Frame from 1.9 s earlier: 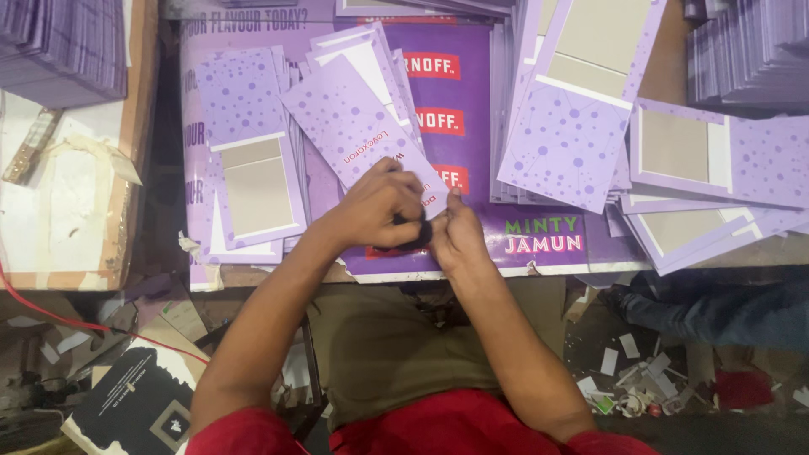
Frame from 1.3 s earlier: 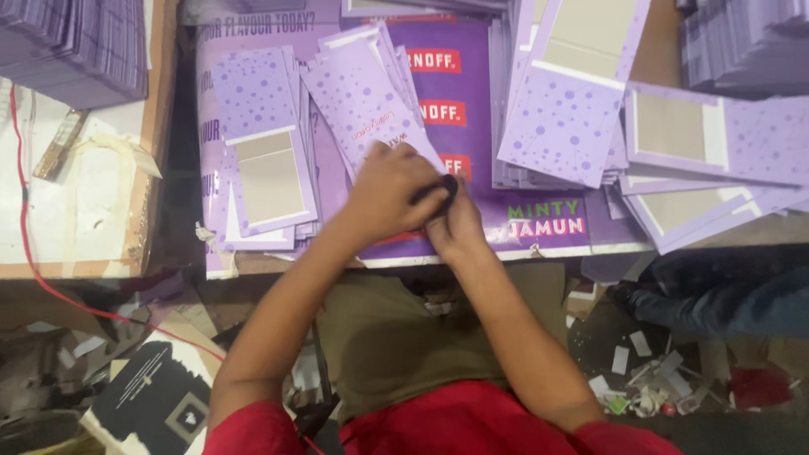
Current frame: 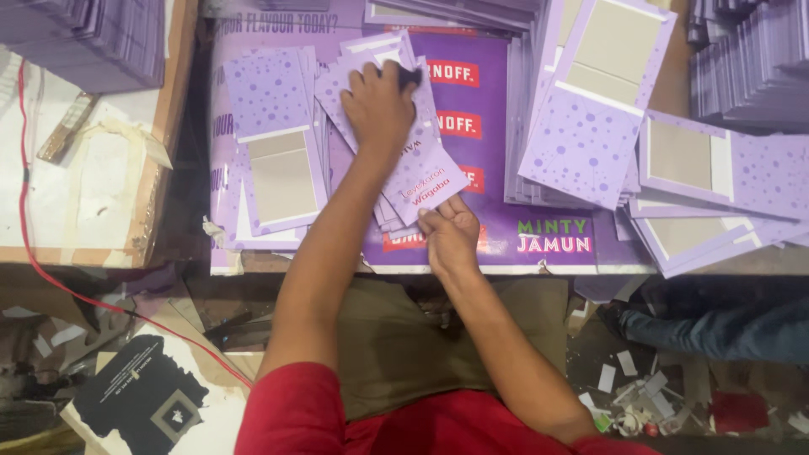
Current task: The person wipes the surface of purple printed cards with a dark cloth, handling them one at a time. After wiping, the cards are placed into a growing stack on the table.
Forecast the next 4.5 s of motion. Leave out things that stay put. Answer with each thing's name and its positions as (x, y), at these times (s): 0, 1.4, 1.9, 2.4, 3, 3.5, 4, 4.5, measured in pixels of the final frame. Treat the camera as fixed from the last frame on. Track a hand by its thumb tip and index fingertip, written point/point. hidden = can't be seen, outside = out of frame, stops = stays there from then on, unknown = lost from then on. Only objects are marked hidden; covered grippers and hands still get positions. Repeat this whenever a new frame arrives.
dark wiping cloth: (406, 76) (419, 133) (420, 131) (448, 177) (402, 125) (431, 182) (408, 178) (383, 253)
purple dotted card: (389, 142) (378, 153) (387, 139) (401, 133) (395, 129) (388, 122) (371, 134) (375, 130)
left hand: (409, 92)/(390, 79) (428, 151)/(423, 126) (429, 139)/(419, 113) (443, 199)/(437, 189) (402, 145)/(391, 133) (430, 184)/(413, 182) (420, 192)/(409, 182) (368, 228)/(378, 236)
right hand: (422, 218)/(431, 183) (396, 246)/(441, 181) (412, 219)/(442, 185) (424, 204)/(467, 168) (412, 214)/(437, 182) (416, 203)/(440, 167) (414, 202)/(420, 190) (476, 210)/(512, 167)

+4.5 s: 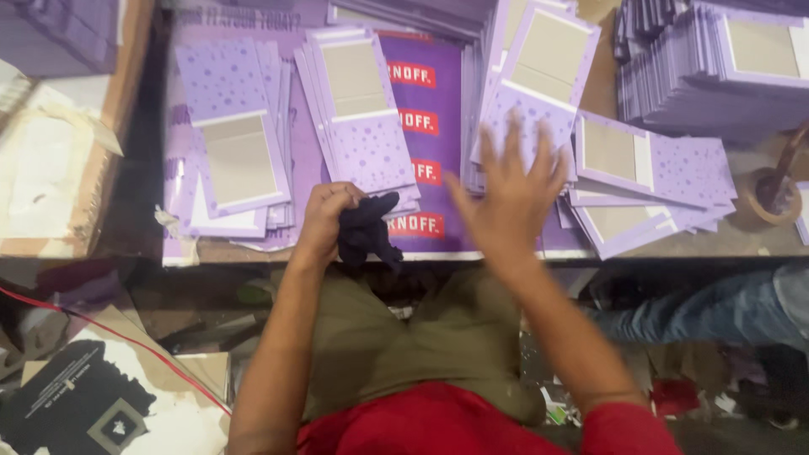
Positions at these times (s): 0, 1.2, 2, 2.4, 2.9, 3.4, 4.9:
dark wiping cloth: (367, 230) (385, 144) (353, 123) (395, 161) (400, 155) (382, 178) (399, 194)
purple dotted card: (537, 99) (359, 114) (362, 108) (358, 112) (359, 116) (354, 122) (353, 126)
left hand: (353, 205)/(362, 214) (403, 159)/(396, 140) (416, 132)/(412, 131) (425, 140)/(408, 153) (409, 171)/(416, 160) (388, 190)/(397, 186) (388, 209)/(400, 195)
right hand: (456, 182)/(489, 138) (413, 172)/(398, 166) (412, 166)/(392, 163) (420, 166)/(401, 155) (426, 168)/(407, 164) (421, 179)/(406, 173) (416, 178)/(401, 176)

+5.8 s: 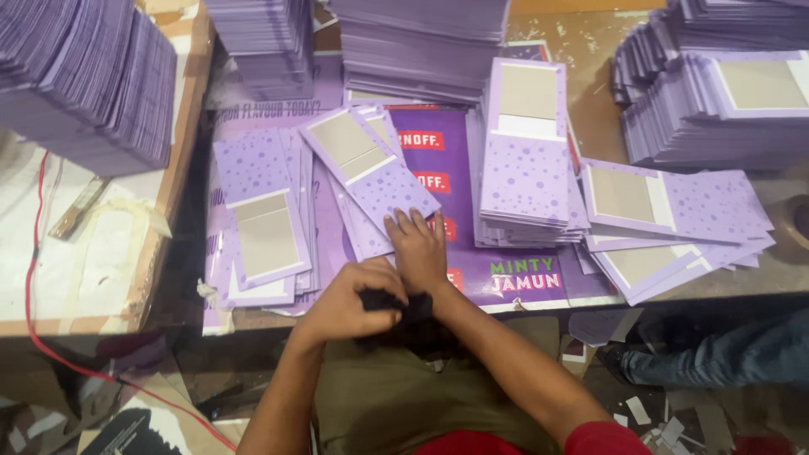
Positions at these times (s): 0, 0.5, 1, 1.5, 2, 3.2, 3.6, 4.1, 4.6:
dark wiping cloth: (404, 322) (358, 169) (391, 198) (418, 173) (416, 224) (389, 212) stops
purple dotted card: (372, 171) (368, 185) (382, 181) (385, 176) (381, 184) (371, 171) stops
purple dotted card: (526, 139) (526, 139) (526, 139) (526, 139) (526, 139) (526, 139) (530, 124) (537, 121) (587, 121)
left hand: (392, 318)/(400, 303) (359, 166)/(351, 152) (419, 221)/(422, 208) (420, 171)/(413, 158) (421, 242)/(423, 231) (380, 210)/(382, 208) (381, 207)/(382, 205) (380, 213)/(379, 211) (380, 211)/(378, 210)
right hand: (393, 244)/(389, 216) (370, 261)/(427, 202) (380, 258)/(457, 205) (378, 252)/(460, 207) (383, 251)/(455, 210) (486, 172)/(544, 147) (472, 159)/(546, 125) (520, 140)/(529, 144) (629, 137)/(626, 107)

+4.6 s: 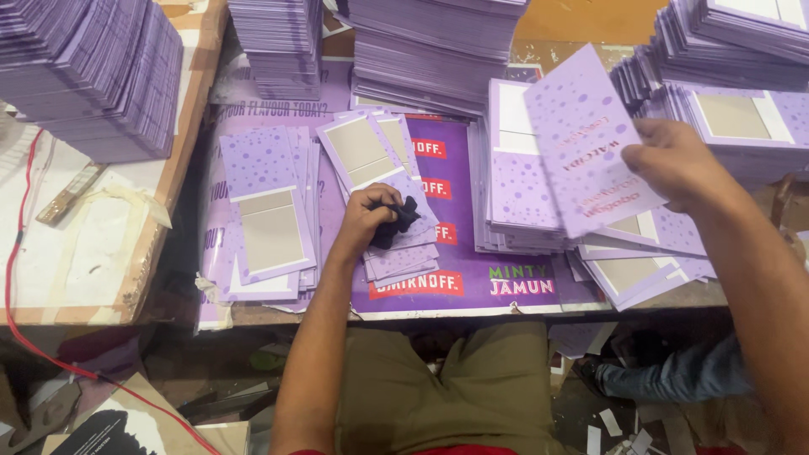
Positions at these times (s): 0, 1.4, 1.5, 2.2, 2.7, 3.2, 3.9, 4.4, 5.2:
dark wiping cloth: (394, 220) (420, 230) (431, 231) (349, 125) (405, 176) (413, 208) (397, 204) (367, 219) (408, 218)
purple dotted card: (592, 142) (384, 191) (379, 190) (400, 189) (393, 181) (388, 189) (397, 189) (401, 193) (396, 173)
left hand: (391, 217)/(389, 217) (425, 224)/(414, 219) (436, 232)/(430, 221) (372, 109)/(365, 102) (434, 183)/(432, 176) (441, 222)/(447, 202) (441, 244)/(435, 241) (413, 258)/(403, 258) (447, 215)/(432, 207)
right hand: (628, 157)/(623, 132) (430, 250)/(425, 246) (429, 246)/(421, 240) (437, 238)/(430, 240) (435, 231)/(431, 233) (437, 233)/(433, 231) (439, 234)/(436, 237) (441, 232)/(435, 234) (437, 240)/(438, 227)

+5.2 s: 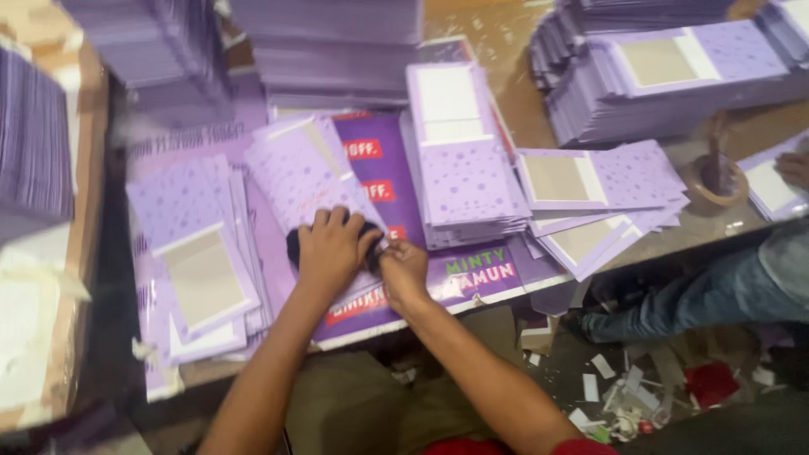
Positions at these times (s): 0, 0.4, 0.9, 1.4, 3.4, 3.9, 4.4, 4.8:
dark wiping cloth: (335, 246) (256, 169) (226, 106) (260, 225) hidden hidden hidden (312, 233)
purple dotted card: (316, 200) (325, 212) (329, 163) (328, 199) hidden hidden (337, 214) (337, 214)
left hand: (376, 235)/(359, 229) (301, 135)/(279, 132) (181, 92)/(194, 115) (281, 184)/(273, 198) unknown
right hand: (380, 258)/(380, 243) (364, 242)/(368, 240) (366, 258)/(364, 242) (333, 283)/(324, 272) unknown

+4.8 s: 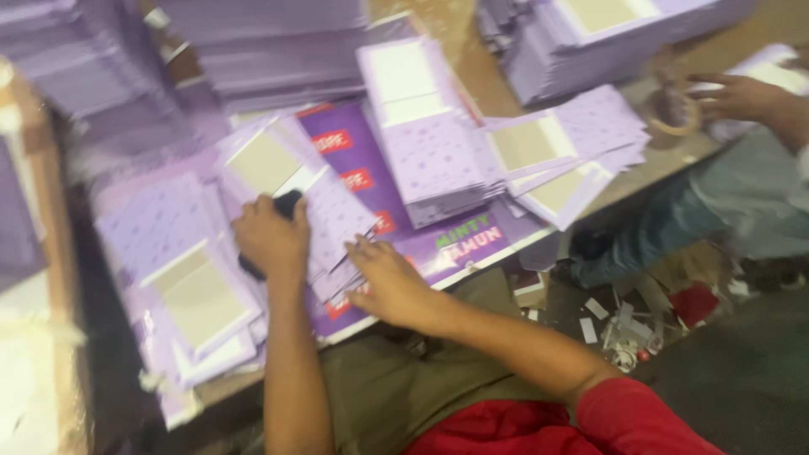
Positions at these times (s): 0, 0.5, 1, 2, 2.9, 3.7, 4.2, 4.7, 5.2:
dark wiping cloth: (281, 215) (274, 218) (266, 232) (372, 229) (362, 232) (361, 239) (189, 310) (298, 259) (342, 247)
purple dotted card: (417, 119) (417, 119) (422, 108) (430, 90) (422, 104) (519, 45) (330, 199) (310, 233) (307, 208)
left hand: (303, 207)/(270, 211) (298, 204)/(268, 204) (306, 209)/(279, 203) (427, 231)/(416, 198) (433, 233)/(428, 187) (432, 236)/(426, 205) (194, 288)/(163, 284) (323, 265)/(306, 239) (363, 254)/(350, 231)
right hand: (347, 295)/(346, 248) (390, 177)/(441, 137) (397, 166)/(442, 150) (428, 133)/(438, 142) (429, 155)/(445, 143) (555, 46)/(496, 59) (405, 233)/(336, 223) (363, 266)/(352, 260) (365, 257)/(368, 264)

